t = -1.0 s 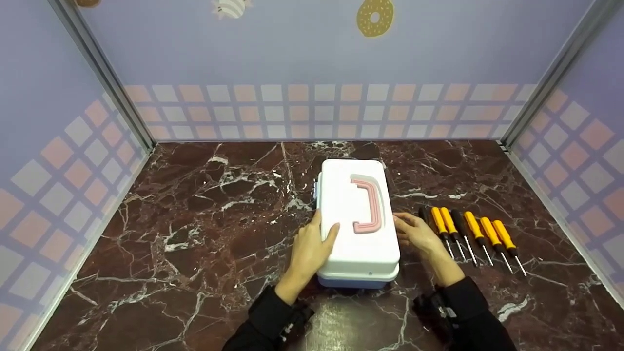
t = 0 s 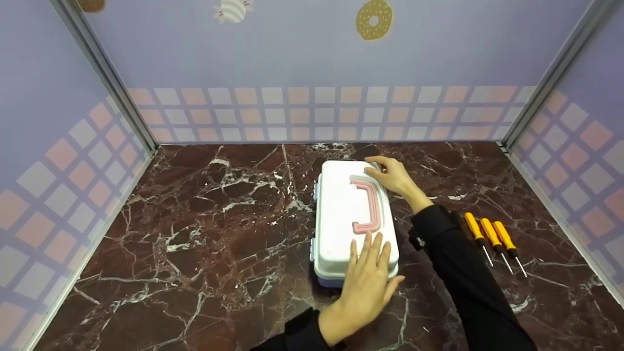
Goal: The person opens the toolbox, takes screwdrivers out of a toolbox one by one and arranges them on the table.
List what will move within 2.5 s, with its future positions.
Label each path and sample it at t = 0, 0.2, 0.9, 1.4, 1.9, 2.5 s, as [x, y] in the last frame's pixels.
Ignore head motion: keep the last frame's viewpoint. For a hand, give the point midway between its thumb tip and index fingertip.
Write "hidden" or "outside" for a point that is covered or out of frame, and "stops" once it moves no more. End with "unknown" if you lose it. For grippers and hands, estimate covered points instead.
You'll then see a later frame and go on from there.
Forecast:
white and blue toolbox with pink handle: [356, 222] [355, 223] [343, 214] [349, 207] [349, 207] hidden
left hand: [391, 254] [389, 251] [321, 240] [293, 210] [302, 217] unknown
right hand: [362, 159] [362, 160] [385, 172] [401, 197] [392, 212] unknown

